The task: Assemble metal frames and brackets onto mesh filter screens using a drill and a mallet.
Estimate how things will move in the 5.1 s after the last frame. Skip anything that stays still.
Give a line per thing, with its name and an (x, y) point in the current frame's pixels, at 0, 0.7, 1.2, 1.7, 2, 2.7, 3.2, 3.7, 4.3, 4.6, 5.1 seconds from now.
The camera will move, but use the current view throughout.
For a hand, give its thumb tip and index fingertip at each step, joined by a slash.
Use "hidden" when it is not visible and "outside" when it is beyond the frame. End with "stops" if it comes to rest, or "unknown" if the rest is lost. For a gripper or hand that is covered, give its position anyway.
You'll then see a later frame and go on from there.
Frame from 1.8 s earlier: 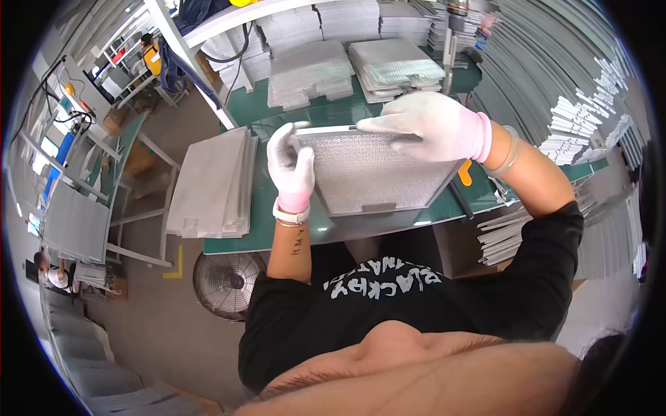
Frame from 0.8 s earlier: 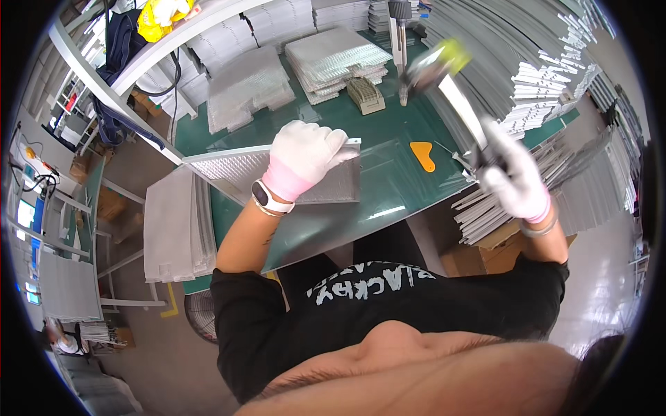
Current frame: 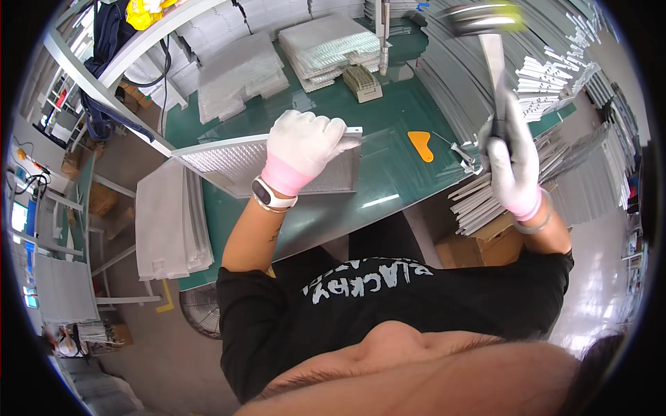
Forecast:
framed metal mesh filter: (266, 166) (275, 173) (271, 162) (262, 160) (261, 161) (262, 161) (329, 170) (257, 170) (302, 212) (321, 235) (341, 241)
yellow-tipped mallet: (494, 73) (406, 160) stops
orange drill with gray screw feeder: (383, 12) (383, 12) (279, 10) (320, 14) (307, 19) (293, 40) (290, 53) (309, 45) (349, 46) (333, 55) (307, 110)
left hand: (351, 144)/(331, 136) (362, 147)/(348, 155) (367, 135)/(347, 134) (351, 133)/(336, 118) (354, 139)/(339, 120) (345, 148)/(342, 121) (344, 147)/(336, 129) (337, 159)/(329, 138) (317, 289)/(307, 286) (310, 260)/(307, 245) (324, 223)/(311, 223)
right hand: (486, 143)/(486, 97) outside outside outside outside outside (281, 15)/(256, 19) outside outside outside (323, 52)/(313, 65)

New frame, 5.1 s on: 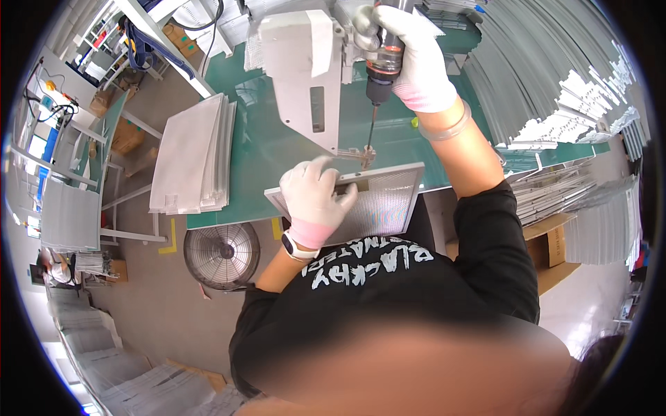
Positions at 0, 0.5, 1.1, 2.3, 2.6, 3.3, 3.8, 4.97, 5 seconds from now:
framed metal mesh filter: (362, 206) (369, 215) (376, 213) (349, 184) (320, 140) (321, 113) (326, 109) stops
yellow-tipped mallet: (418, 124) (418, 124) (418, 124) (418, 124) (418, 124) (418, 124) (453, 132) (486, 104) (514, 91)
orange drill with gray screw feeder: (359, 60) (341, 87) (353, 96) (457, 8) (466, 13) (485, 24) stops
left hand: (349, 185)/(336, 181) (357, 203)/(347, 191) (367, 206)/(361, 188) (336, 132)/(315, 132) (274, 74)/(263, 79) (396, 161)/(405, 108) (415, 132)/(403, 89) (420, 124)/(406, 69) (419, 122)/(405, 68)
right hand: (383, 9)/(372, 21) (368, 37)/(356, 44) (377, 76)/(343, 48) outside (460, 15)/outside (391, 158)/(388, 142) (465, 167)/(457, 141) (513, 166)/(505, 120) (522, 155)/(521, 102)

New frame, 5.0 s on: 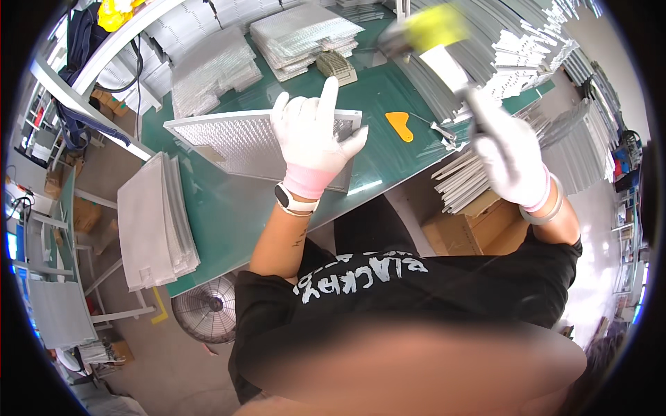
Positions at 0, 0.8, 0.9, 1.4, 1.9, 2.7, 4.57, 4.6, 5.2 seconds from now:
framed metal mesh filter: (265, 146) (279, 163) (284, 172) (285, 173) (282, 174) (293, 131) hidden hidden hidden
yellow-tipped mallet: (456, 78) (406, 134) (404, 140) (384, 141) (397, 135) (408, 134) stops
left hand: (362, 128)/(334, 79) (353, 144)/(342, 131) (362, 158)/(351, 135) (361, 164)/(347, 129) (360, 166)/(348, 145) (233, 234)/(243, 150) (160, 243)/(142, 241) (165, 242)/(146, 241) (129, 244)/(130, 252)
right hand: (476, 136)/(464, 85) (422, 165)/(414, 134) (420, 163)/(411, 138) (398, 172)/(389, 145) (403, 166)/(399, 144) (329, 196)/(306, 177) unknown

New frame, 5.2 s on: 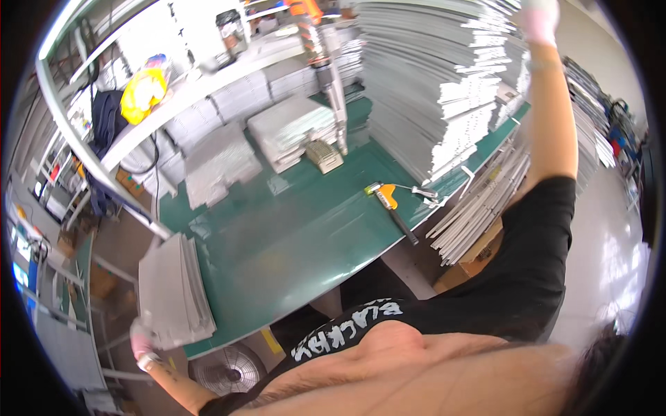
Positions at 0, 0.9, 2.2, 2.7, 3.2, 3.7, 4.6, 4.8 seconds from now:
fine notched mesh sheet: (166, 289) (267, 250) stops
coarse notched mesh sheet: hidden hidden (211, 162) (210, 158) (199, 130) (234, 232) (260, 241) (262, 242)
left hand: (147, 311)/(148, 320) (274, 281)/(249, 266) (271, 273)/(249, 260) (272, 274)/(250, 261) (269, 271)/(248, 258) (230, 297)/(228, 278) (266, 279)/(233, 271) (266, 279)/(233, 272)
right hand: outside (260, 188)/(257, 169) (235, 139)/(237, 123) (237, 139)/(230, 128) (239, 123)/(230, 105) (325, 241)/(310, 221) (316, 245)/(305, 228) unknown

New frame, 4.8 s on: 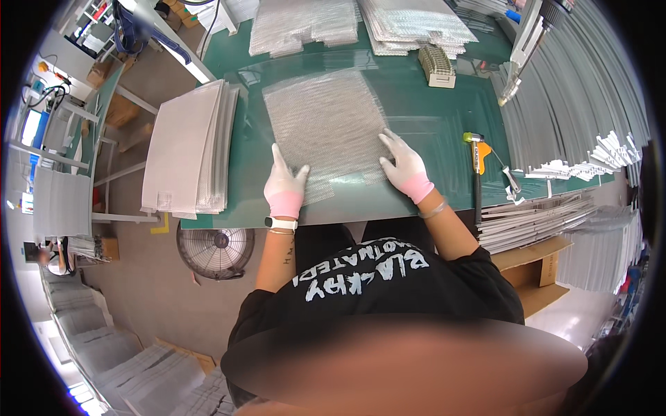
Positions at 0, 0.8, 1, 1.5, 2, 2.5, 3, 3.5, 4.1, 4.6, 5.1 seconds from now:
coarse notched mesh sheet: (328, 130) (326, 132) (338, 144) (338, 144) (338, 144) (338, 144) hidden hidden hidden hidden hidden
shiny notched mesh sheet: hidden (412, 10) (412, 10) (420, 7) (406, 48) (327, 128) (335, 146) (337, 144) (347, 171) (344, 176) (344, 176)
olive-gray latch bracket: hidden hidden hidden hidden hidden hidden hidden hidden (441, 81) (364, 257) (361, 238)
left hand: (308, 168)/(273, 145) (300, 164)/(275, 131) (306, 177)/(293, 147) (311, 183)/(277, 149) (357, 179)/(354, 147) (306, 178)/(262, 154) (318, 187)/(290, 159) (319, 185)/(289, 157) (326, 215)/(316, 183) (331, 235)/(340, 233) (339, 244)/(340, 230)

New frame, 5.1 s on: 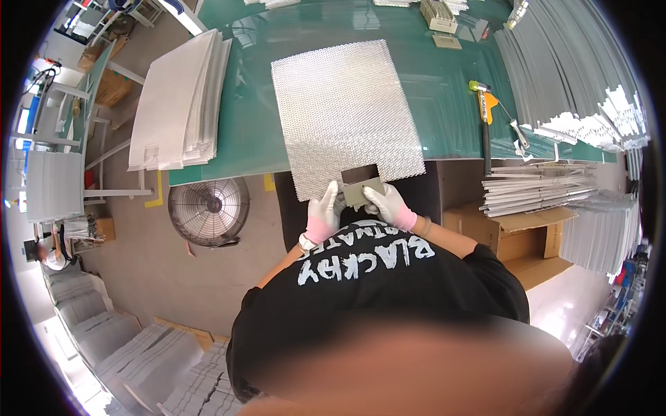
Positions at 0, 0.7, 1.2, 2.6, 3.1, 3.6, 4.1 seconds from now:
shiny notched mesh sheet: (346, 116) (346, 116) (346, 116) (361, 98) (354, 96) stops
olive-gray latch bracket: (362, 192) (357, 196) (357, 181) (354, 156) stops
bendable metal frame strip: hidden hidden hidden hidden hidden (424, 164) (384, 251)
left hand: (339, 196)/(339, 182) (345, 188)/(350, 195) (345, 210)/(362, 205) (361, 129)/(372, 114) (385, 223)/(394, 216) (357, 165)/(372, 159) (266, 186)/(299, 191)
right hand: (363, 188)/(358, 192) (378, 174)/(371, 186) (367, 185)/(359, 189) (416, 182)/(414, 174) (473, 190)/(474, 185) (465, 188)/(446, 181) (582, 146)/(565, 143)

